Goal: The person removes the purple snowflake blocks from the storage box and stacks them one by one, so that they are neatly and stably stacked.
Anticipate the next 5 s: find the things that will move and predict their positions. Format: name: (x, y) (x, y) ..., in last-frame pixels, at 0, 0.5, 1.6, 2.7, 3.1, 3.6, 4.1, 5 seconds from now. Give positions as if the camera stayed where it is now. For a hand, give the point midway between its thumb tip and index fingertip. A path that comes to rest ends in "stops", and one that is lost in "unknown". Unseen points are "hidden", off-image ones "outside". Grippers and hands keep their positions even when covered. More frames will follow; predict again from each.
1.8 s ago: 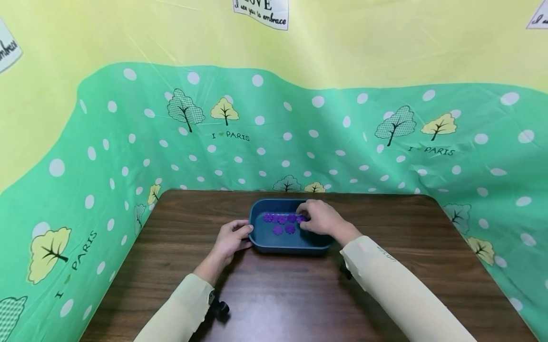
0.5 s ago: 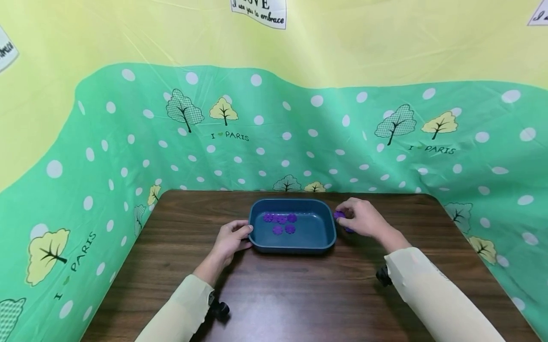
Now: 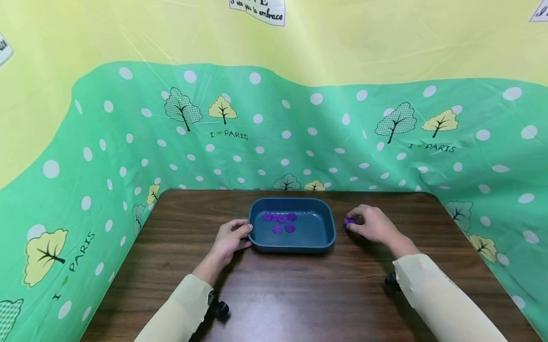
right hand: (358, 223) (359, 227) (358, 227) (348, 209) (331, 209) (310, 215) (300, 224) (296, 231)

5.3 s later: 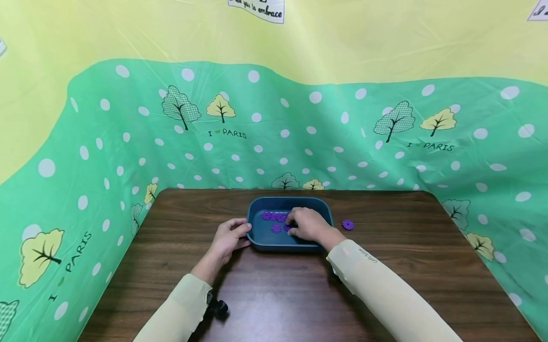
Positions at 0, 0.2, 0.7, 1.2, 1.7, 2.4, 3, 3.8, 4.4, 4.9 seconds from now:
purple snowflake block: (289, 228) (289, 228) (289, 228) (287, 229) (286, 228) (289, 227) (296, 222) (317, 210) (337, 211) (346, 218)
right hand: (295, 230) (295, 231) (294, 231) (293, 230) (292, 230) (294, 230) (302, 225) (324, 212) (344, 211) (355, 220)

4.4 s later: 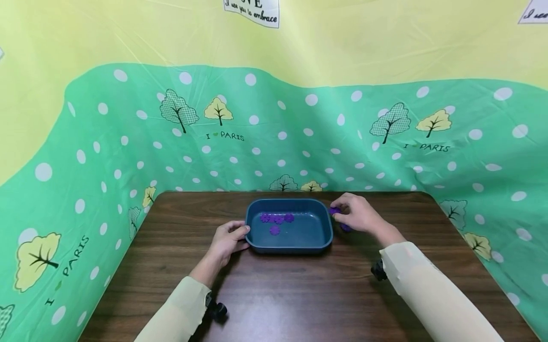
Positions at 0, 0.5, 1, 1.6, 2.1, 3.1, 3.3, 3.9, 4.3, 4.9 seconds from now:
purple snowflake block: (335, 212) (344, 219) (347, 223) stops
right hand: (342, 212) (353, 221) (356, 225) (355, 226) (355, 226) (348, 211) (341, 208) (315, 208) (305, 212) (297, 220)

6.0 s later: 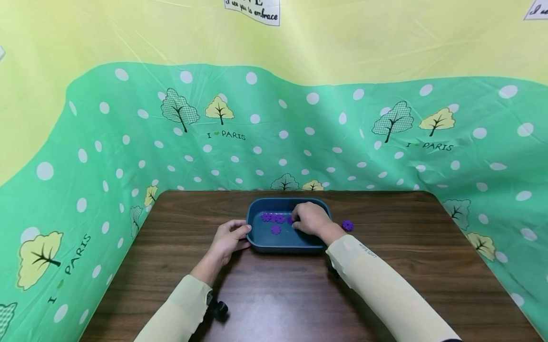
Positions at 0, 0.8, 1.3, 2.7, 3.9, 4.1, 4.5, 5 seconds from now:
purple snowflake block: (291, 219) (292, 221) (292, 221) (326, 210) (349, 222) stops
right hand: (300, 225) (298, 223) (298, 222) (333, 212) (359, 224) stops

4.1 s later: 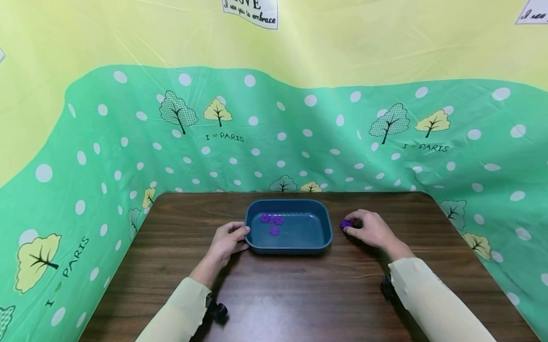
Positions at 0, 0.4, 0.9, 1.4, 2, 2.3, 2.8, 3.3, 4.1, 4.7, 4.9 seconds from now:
right hand: (356, 225) (355, 226) (355, 225) (354, 217) (333, 208) (317, 208) (298, 213) (291, 218) (285, 221) stops

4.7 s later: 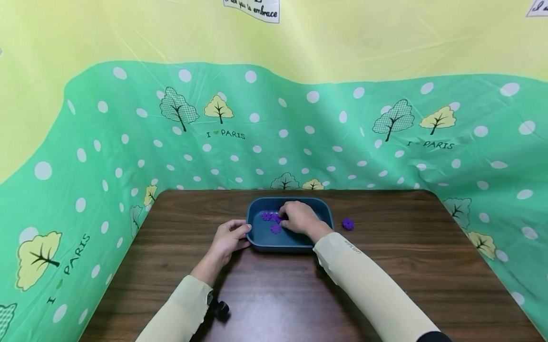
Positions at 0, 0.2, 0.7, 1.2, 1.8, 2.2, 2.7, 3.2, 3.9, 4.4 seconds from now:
purple snowflake block: (279, 219) (278, 219) (278, 218) (281, 217) (292, 213) (304, 211) (316, 207) (333, 208) (348, 217) (349, 222)
right hand: (287, 221) (287, 221) (287, 220) (289, 218) (299, 216) (310, 214) (322, 210) (339, 210) (357, 218) (359, 223)

